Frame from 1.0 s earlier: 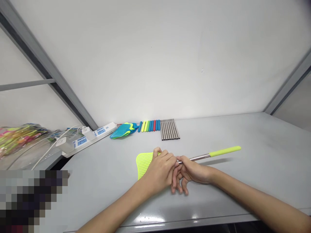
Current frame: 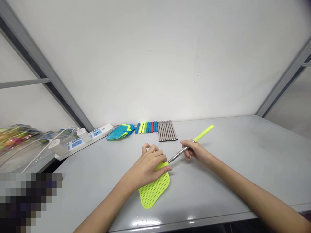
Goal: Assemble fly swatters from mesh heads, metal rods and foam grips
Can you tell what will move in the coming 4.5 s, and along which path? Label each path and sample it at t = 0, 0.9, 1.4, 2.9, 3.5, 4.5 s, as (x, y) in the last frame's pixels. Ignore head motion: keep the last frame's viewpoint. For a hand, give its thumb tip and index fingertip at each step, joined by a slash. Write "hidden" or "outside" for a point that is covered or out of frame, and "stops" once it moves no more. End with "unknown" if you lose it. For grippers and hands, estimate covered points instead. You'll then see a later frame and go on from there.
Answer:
neon yellow fly swatter: (174, 157) (176, 165) (178, 166) (171, 162) (167, 161) (163, 154)
left hand: (170, 165)/(163, 168) (170, 167)/(167, 175) (174, 167)/(170, 177) (166, 163)/(162, 172) (165, 160)/(161, 169) (160, 156)/(157, 162)
right hand: (182, 142)/(191, 154) (199, 139)/(206, 147) (198, 140)/(204, 149) (201, 144)/(206, 148) (197, 144)/(202, 151) (184, 142)/(193, 152)

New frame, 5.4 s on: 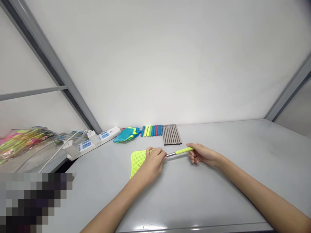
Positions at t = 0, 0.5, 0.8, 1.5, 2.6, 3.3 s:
left hand: (164, 157)/(167, 160) (164, 159)/(165, 158) (163, 158)/(165, 161) (152, 161)/(160, 162) (156, 160)/(161, 164) (168, 160)/(172, 158)
right hand: (188, 145)/(194, 155) (191, 141)/(198, 150) (190, 141)/(199, 151) (187, 148)/(192, 158) (186, 153)/(190, 159) (187, 150)/(191, 157)

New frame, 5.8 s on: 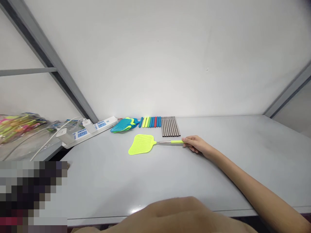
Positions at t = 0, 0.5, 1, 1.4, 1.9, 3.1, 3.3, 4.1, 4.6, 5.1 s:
neon yellow fly swatter: (162, 142) (170, 125) (207, 121) (210, 124) stops
blue mesh swatter head: (122, 125) (122, 125) (122, 125) (123, 123) (124, 123) (127, 123) (129, 124) (166, 155) (172, 156) (171, 150)
right hand: (184, 139)/(185, 147) (197, 127)/(194, 134) (230, 123)/(233, 127) (233, 125)/(235, 129) (226, 127)/(226, 126) (222, 126)/(219, 123) (221, 125)/(218, 123) (188, 132)/(182, 131) (188, 132)/(183, 132) (192, 130)/(191, 129)

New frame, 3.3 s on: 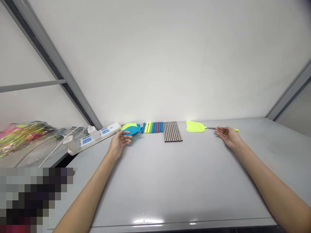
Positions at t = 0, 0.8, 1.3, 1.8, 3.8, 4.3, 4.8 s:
blue mesh swatter head: (132, 130) (169, 160) (174, 162) (174, 155) (167, 156) (168, 161) (168, 161)
metal rod: (179, 131) (179, 131) (180, 131) (182, 131) (184, 132) (206, 146) (206, 140)
left hand: (125, 132)/(130, 132) (154, 145)/(157, 154) (158, 148)/(165, 155) (168, 161)/(171, 152) (167, 160)/(169, 152) (166, 157)/(168, 152) (166, 156)/(168, 153)
right hand: (223, 129)/(220, 127) (190, 137)/(184, 136) (190, 137)/(185, 137) (194, 134)/(193, 133) (198, 139)/(197, 138) (239, 154)/(227, 151) (217, 141)/(212, 140)

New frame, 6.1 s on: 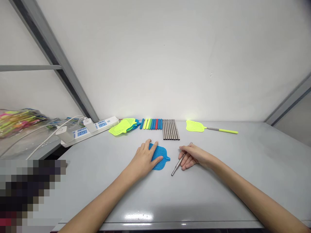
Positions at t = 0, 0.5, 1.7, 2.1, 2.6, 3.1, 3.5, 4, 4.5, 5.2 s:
blue mesh swatter head: (157, 157) (159, 156) (158, 159) (158, 160) (157, 165) (158, 165) (158, 165) (159, 164) (157, 161) (156, 163)
metal rod: (181, 160) (182, 157) (183, 151) (184, 148) (187, 140) (188, 140) (188, 140) (191, 137) (191, 140) (192, 146)
left hand: (162, 157)/(159, 142) (162, 155)/(162, 143) (164, 164)/(163, 147) (165, 164)/(162, 149) (168, 160)/(160, 153) (168, 158)/(160, 152) (167, 157)/(160, 152) (166, 154)/(160, 150) (163, 150)/(159, 147) (165, 152)/(158, 148)
right hand: (180, 149)/(179, 159) (183, 147)/(181, 155) (182, 151)/(183, 152) (183, 148)/(185, 146) (187, 141)/(190, 138) (187, 142)/(185, 139) (188, 141)/(185, 138) (190, 140)/(188, 137) (188, 142)/(188, 142) (182, 147)/(184, 152)

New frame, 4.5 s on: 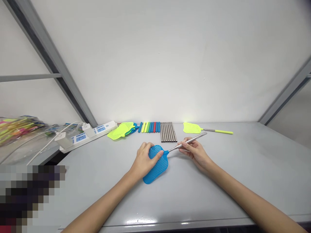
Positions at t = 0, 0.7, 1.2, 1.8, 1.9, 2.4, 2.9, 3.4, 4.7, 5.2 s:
blue mesh swatter head: (155, 164) (154, 165) (155, 168) (156, 167) (157, 168) (162, 156) (159, 160) (160, 164) stops
metal rod: (188, 142) (189, 148) (189, 148) (187, 151) (187, 152) (196, 145) (191, 150) stops
left hand: (161, 152)/(157, 150) (162, 154)/(156, 151) (162, 154)/(156, 153) (160, 153)/(158, 152) (159, 152)/(159, 151) (158, 146)/(164, 149) (161, 150)/(164, 148) (159, 152)/(162, 154) (153, 152)/(160, 151) (156, 159)/(153, 152)
right hand: (184, 143)/(185, 144) (179, 149)/(181, 153) (178, 149)/(180, 154) (196, 142)/(199, 140) (197, 142)/(202, 142) (209, 137)/(212, 142) (202, 142)/(209, 147) stops

